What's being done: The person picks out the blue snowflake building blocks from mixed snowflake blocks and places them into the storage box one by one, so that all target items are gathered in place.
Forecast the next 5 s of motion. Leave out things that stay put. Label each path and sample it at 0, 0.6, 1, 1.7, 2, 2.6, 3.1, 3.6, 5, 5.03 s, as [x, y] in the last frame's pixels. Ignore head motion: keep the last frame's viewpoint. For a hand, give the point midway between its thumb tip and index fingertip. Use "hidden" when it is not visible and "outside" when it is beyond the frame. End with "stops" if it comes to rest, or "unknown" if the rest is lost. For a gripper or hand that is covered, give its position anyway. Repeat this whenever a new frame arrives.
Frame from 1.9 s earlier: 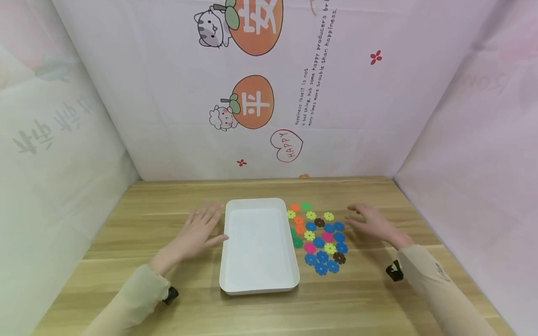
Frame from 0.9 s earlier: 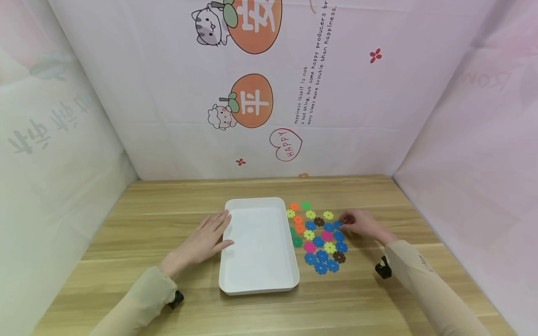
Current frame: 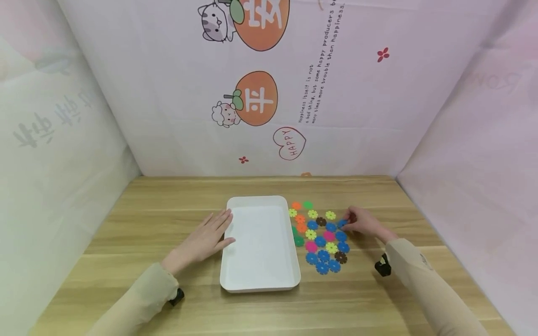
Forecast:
blue snowflake block: [341, 224] [342, 225] [333, 224] [302, 234] [284, 242] [254, 262] [245, 271] stops
right hand: [348, 225] [350, 222] [342, 221] [311, 232] [294, 240] [262, 259] [255, 267] [255, 268] [328, 226] [330, 226]

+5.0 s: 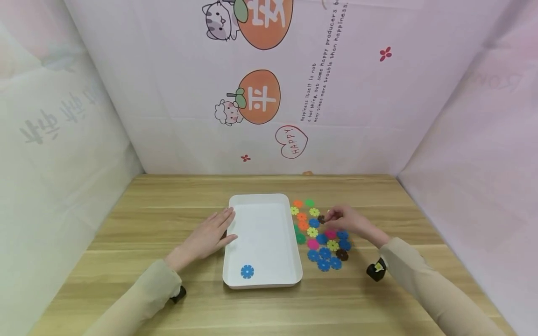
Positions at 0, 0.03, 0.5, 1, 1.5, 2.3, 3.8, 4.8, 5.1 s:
blue snowflake block: [342, 235] [342, 235] [342, 235] [341, 233] [341, 233] [342, 233] [289, 232] [251, 252] [249, 255]
right hand: [330, 224] [332, 224] [349, 227] [352, 234] [350, 235] [351, 234] [299, 230] [260, 249] [258, 251]

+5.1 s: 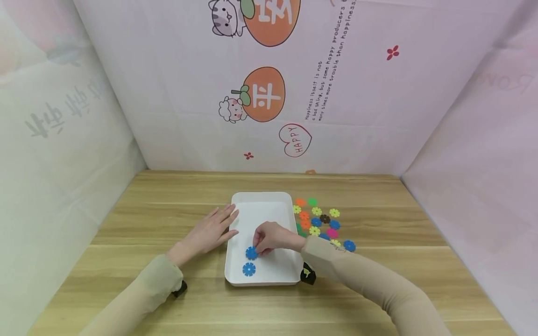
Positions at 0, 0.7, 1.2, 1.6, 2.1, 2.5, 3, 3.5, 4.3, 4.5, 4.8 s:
right hand: [261, 249] [260, 252] [259, 252] [258, 252] [259, 252] [275, 243] [312, 234] [347, 240] [356, 247] stops

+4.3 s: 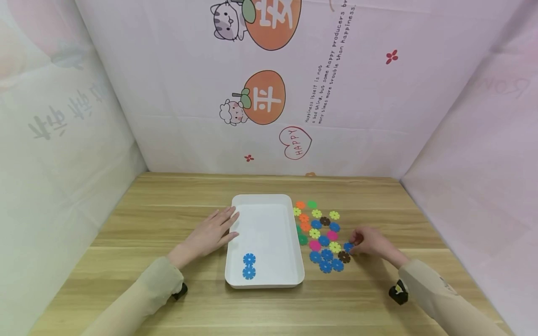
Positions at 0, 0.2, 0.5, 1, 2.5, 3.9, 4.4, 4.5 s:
blue snowflake block: [349, 246] [349, 246] [350, 245] [344, 239] [258, 240] [249, 247] stops
right hand: [356, 249] [357, 249] [358, 247] [352, 236] [265, 237] [254, 242] [261, 237] [265, 235]

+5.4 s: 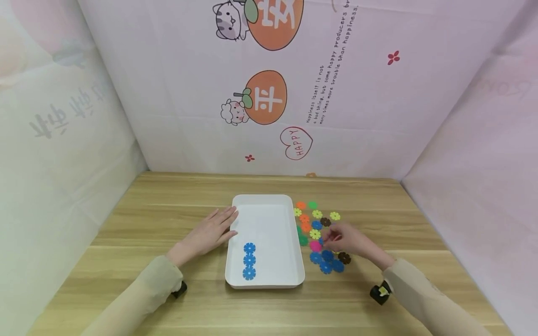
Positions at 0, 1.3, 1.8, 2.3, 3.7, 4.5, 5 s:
blue snowflake block: [338, 266] [337, 265] [336, 264] [321, 241] [253, 235] stops
right hand: [329, 245] [343, 267] [344, 260] [328, 237] [259, 230] stops

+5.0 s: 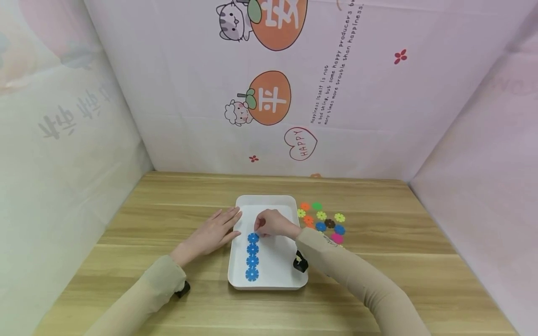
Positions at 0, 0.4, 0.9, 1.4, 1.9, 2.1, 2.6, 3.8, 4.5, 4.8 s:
blue snowflake block: [329, 270] [329, 270] [329, 270] [329, 270] [329, 270] [328, 269] [328, 269] [307, 232] [266, 226] [259, 227]
right hand: [261, 232] [275, 227] [312, 231] [336, 248] [340, 269] [338, 272] [337, 272] [316, 229] [274, 222] [266, 223]

